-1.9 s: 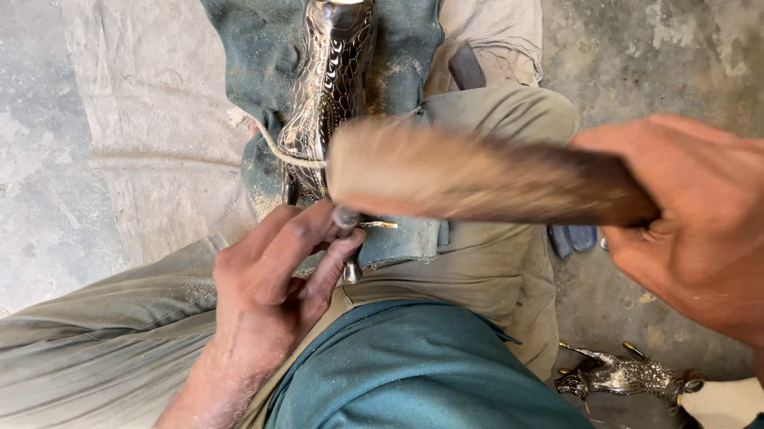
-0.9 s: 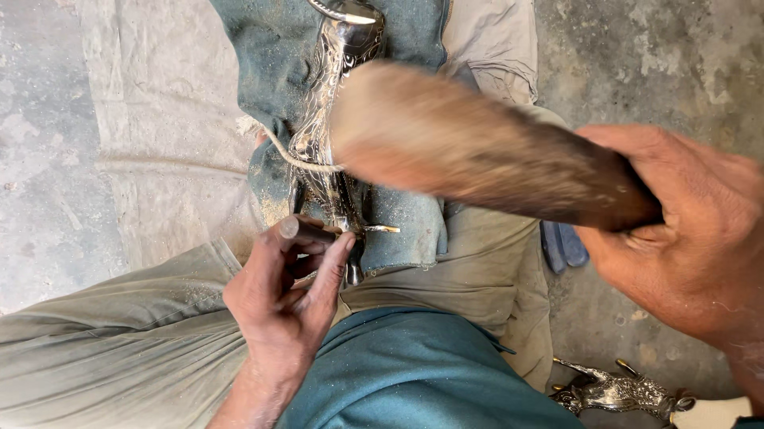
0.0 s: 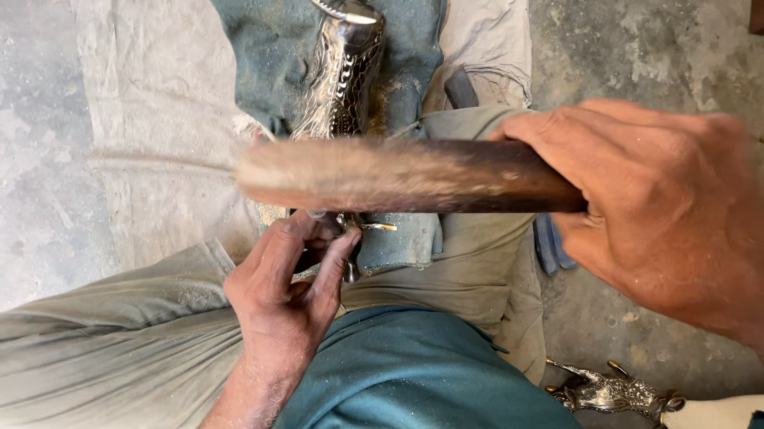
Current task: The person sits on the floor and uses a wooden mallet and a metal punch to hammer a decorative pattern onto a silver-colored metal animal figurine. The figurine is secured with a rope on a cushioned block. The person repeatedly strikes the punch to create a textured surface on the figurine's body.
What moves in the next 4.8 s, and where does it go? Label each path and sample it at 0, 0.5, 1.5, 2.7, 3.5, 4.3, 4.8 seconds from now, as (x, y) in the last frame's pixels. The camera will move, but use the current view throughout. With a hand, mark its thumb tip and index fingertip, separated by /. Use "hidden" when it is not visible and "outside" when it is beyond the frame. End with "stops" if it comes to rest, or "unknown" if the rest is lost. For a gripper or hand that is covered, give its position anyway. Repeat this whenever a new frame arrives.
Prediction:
wooden stick mallet: (460, 175) (577, 170) (511, 253) (542, 239) (620, 128) (478, 186) (462, 209)
metal punch: (320, 228) (376, 219) (401, 254) (391, 219) (351, 223) (309, 243) hidden
left hand: (350, 236)/(325, 215) (363, 247)/(375, 208) (351, 268)/(405, 242) (373, 239)/(407, 202) (353, 242)/(349, 213) (344, 237)/(318, 230) (342, 255)/(319, 246)
right hand: (552, 205)/(520, 138) (548, 230)/(558, 191) (521, 255)/(528, 237) (530, 269)/(557, 221) (551, 224)/(549, 172) (556, 207)/(501, 111) (555, 226)/(490, 129)

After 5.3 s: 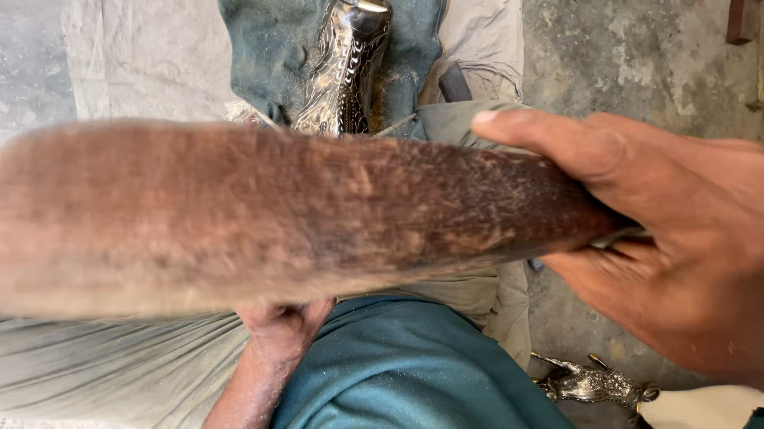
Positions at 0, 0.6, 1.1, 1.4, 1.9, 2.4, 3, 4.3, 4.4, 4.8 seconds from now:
wooden stick mallet: (406, 209) (577, 107) (469, 166) (457, 184) (476, 174) (489, 187) (479, 208) (460, 212) (469, 212) (471, 208)
metal punch: hidden (343, 211) (344, 223) (348, 225) (349, 214) (353, 221) (327, 242) (328, 236) (328, 239) (328, 229)
left hand: (341, 249)/(316, 241) (347, 236)/(341, 202) (347, 245)/(340, 221) (355, 241)/(349, 211) (351, 246)/(343, 197) (353, 252)/(346, 207) (330, 254)/(328, 230) (325, 252)/(325, 223) (323, 253)/(325, 226) (332, 250)/(330, 225)
right hand: (525, 235)/(488, 138) (519, 217)/(525, 128) (519, 190)/(519, 142) (527, 193)/(507, 142) (529, 201)/(510, 157) (551, 199)/(546, 170) (548, 232)/(538, 185) (532, 228)/(533, 186) (529, 226)/(538, 191) (521, 231)/(519, 195)

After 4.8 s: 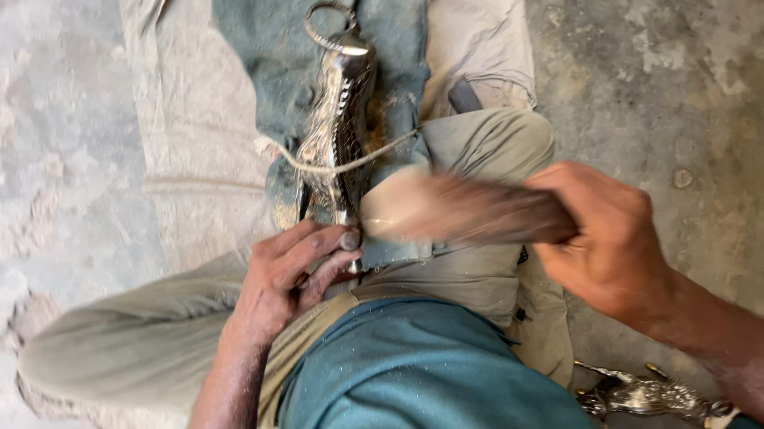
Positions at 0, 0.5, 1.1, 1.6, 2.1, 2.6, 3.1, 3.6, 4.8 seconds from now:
wooden stick mallet: (483, 211) (606, 161) (534, 185) (471, 197) (462, 241) (424, 230) (484, 222) (447, 212) (429, 153)
metal punch: (350, 241) (361, 236) (361, 232) (323, 241) hidden hidden hidden (314, 264) (323, 239)
left hand: (355, 261)/(351, 237) (362, 262)/(357, 229) (364, 263)/(357, 225) (342, 250)/(323, 233) (323, 273)/(313, 265) (321, 270)/(309, 257) (325, 268)/(307, 256) (336, 257)/(316, 251) (346, 253)/(318, 224)
right hand: (538, 230)/(529, 194) (551, 228)/(556, 196) (548, 229)/(548, 194) (548, 224)/(542, 181) (512, 223)/(491, 194) (504, 224)/(495, 193) (522, 214)/(509, 195) (509, 201)/(491, 172) (514, 204)/(484, 137)

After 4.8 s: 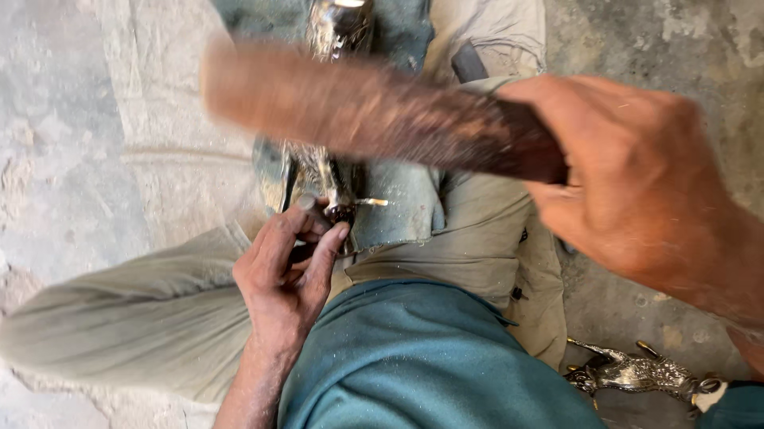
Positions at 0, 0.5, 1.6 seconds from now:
wooden stick mallet: (430, 125) (546, 62) (558, 104)
metal punch: (316, 216) (318, 212) (384, 166)
left hand: (340, 231)/(311, 200) (341, 236)/(316, 206) (385, 200)/(392, 143)
right hand: (519, 182)/(490, 109) (504, 163)/(498, 99) (507, 213)/(517, 177)

